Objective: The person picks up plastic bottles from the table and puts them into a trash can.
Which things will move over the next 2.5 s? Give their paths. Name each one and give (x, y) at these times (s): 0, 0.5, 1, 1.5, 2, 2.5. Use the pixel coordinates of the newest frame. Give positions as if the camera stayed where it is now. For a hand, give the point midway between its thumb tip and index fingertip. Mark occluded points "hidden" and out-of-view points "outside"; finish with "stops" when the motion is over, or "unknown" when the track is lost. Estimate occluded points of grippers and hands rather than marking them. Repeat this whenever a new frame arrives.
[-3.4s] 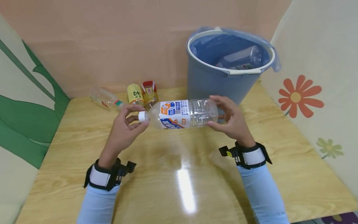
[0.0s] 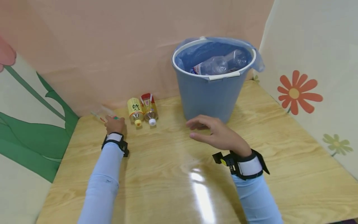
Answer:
clear bottle with green and red neck label: hidden (98, 116) (116, 106) (154, 124) (160, 129) (169, 112)

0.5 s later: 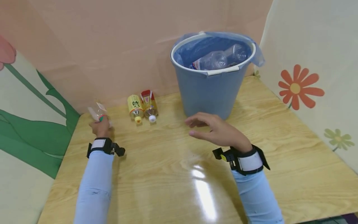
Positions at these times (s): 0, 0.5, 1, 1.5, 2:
clear bottle with green and red neck label: (98, 113) (116, 103) (153, 121) (159, 126) (168, 108)
left hand: (110, 118) (109, 114) (133, 126) (140, 129) (134, 116)
right hand: (197, 128) (200, 124) (200, 118) (195, 121) (203, 109)

